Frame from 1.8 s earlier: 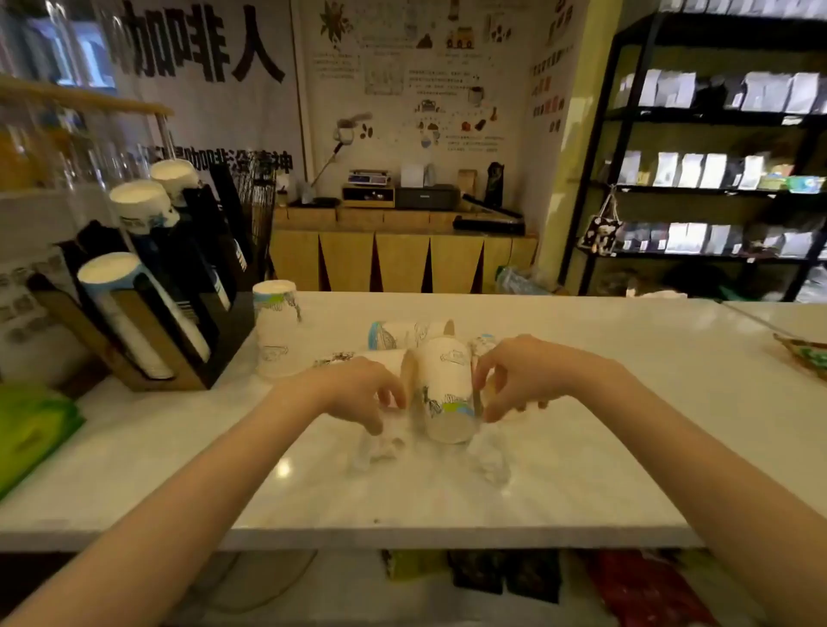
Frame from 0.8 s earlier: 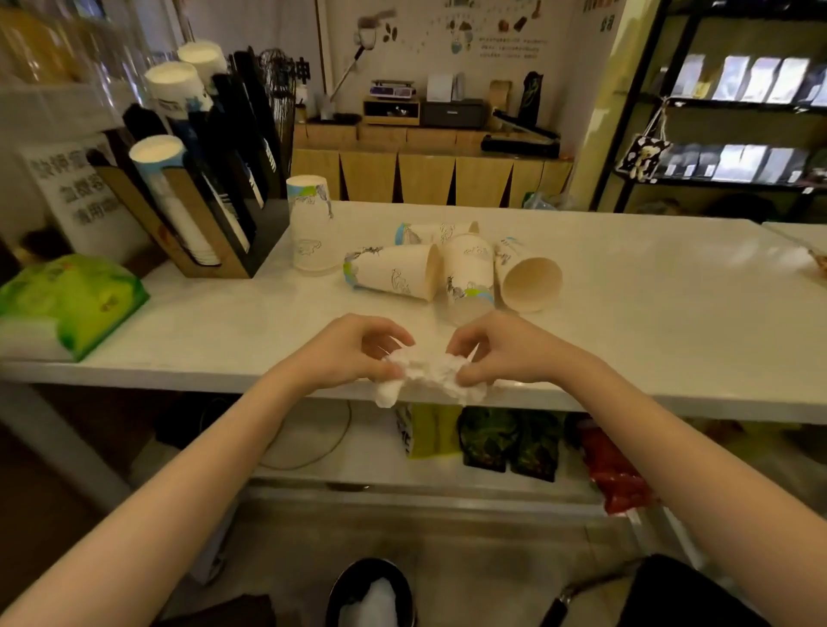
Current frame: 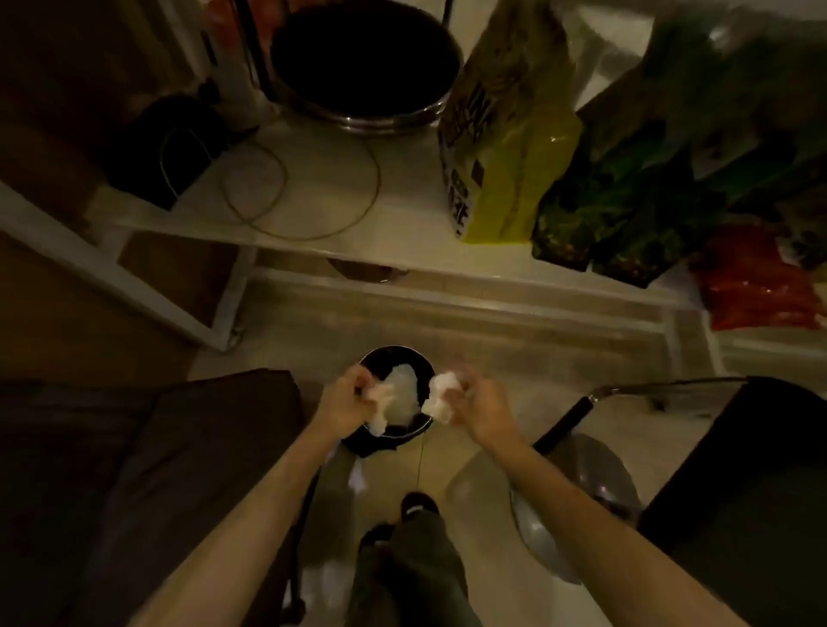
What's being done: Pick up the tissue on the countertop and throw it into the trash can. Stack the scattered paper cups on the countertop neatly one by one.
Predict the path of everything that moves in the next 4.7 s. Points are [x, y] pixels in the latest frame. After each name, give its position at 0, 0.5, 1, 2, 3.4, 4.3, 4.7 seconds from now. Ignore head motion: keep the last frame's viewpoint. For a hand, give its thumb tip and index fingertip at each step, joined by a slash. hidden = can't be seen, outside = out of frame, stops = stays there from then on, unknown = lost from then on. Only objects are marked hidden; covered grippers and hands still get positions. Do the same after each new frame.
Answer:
crumpled white tissue: [441, 397] [403, 403] hidden hidden hidden hidden hidden
left hand: [372, 402]/[375, 390] [386, 408]/[383, 398] [387, 408]/[383, 388] outside outside outside unknown
right hand: [435, 382]/[444, 376] [409, 407]/[406, 393] [417, 404]/[420, 382] outside outside unknown

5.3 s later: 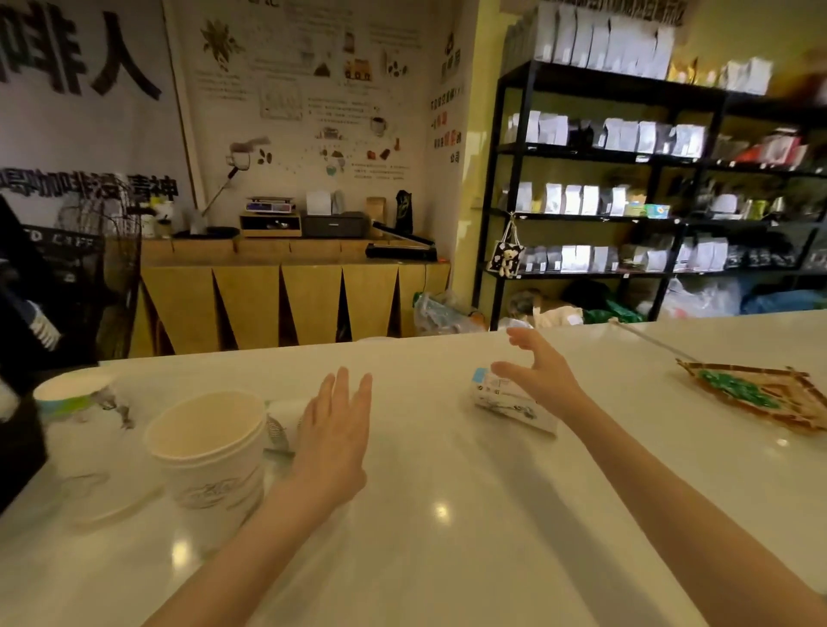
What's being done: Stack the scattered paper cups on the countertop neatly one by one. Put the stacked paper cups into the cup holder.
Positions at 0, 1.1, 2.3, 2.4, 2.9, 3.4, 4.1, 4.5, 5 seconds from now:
white printed paper cup: [217, 481] [217, 481] [217, 481] [217, 481] [219, 505] [217, 506] [203, 359] [120, 283] [94, 365]
white printed paper cup: [514, 398] [455, 315] [216, 333] [205, 352] [186, 413] [197, 417] hidden hidden hidden
white printed paper cup: [287, 427] [366, 329] [180, 430] [181, 441] hidden hidden hidden hidden hidden
left hand: [361, 457]/[366, 362] [391, 373]/[348, 285] [230, 448]/[198, 367] [228, 445]/[195, 368] [229, 450]/[182, 386] [235, 461]/[219, 363] [119, 367]/[100, 282] [95, 359]/[33, 302] [110, 425]/[44, 411]
right hand: [491, 364]/[503, 328] [463, 347]/[474, 309] [206, 293]/[223, 224] [167, 328]/[186, 252] [134, 454]/[148, 384] [238, 514]/[237, 405] [210, 389]/[215, 318] [84, 265]/[129, 168] [33, 359]/[62, 263]

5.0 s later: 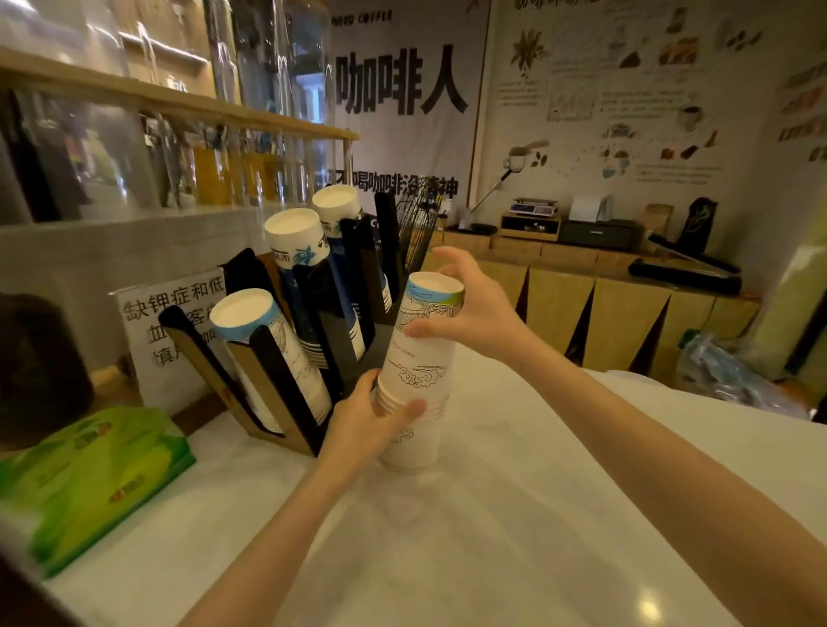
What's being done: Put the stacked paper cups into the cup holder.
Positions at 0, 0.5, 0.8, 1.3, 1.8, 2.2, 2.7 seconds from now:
white printed paper cup: [423, 339] [416, 379] [415, 379] [416, 373] [329, 178] [213, 194] [233, 278]
left hand: [433, 400]/[386, 365] [424, 430]/[388, 396] [430, 441]/[382, 387] [432, 437]/[396, 389] [342, 252]/[313, 213] [229, 254]/[207, 207] [243, 330]/[226, 270]
right hand: [401, 327]/[430, 250] [390, 371]/[416, 297] [405, 396]/[427, 336] [403, 413]/[421, 389] [319, 225]/[325, 209] [193, 225]/[232, 192] [257, 282]/[259, 281]

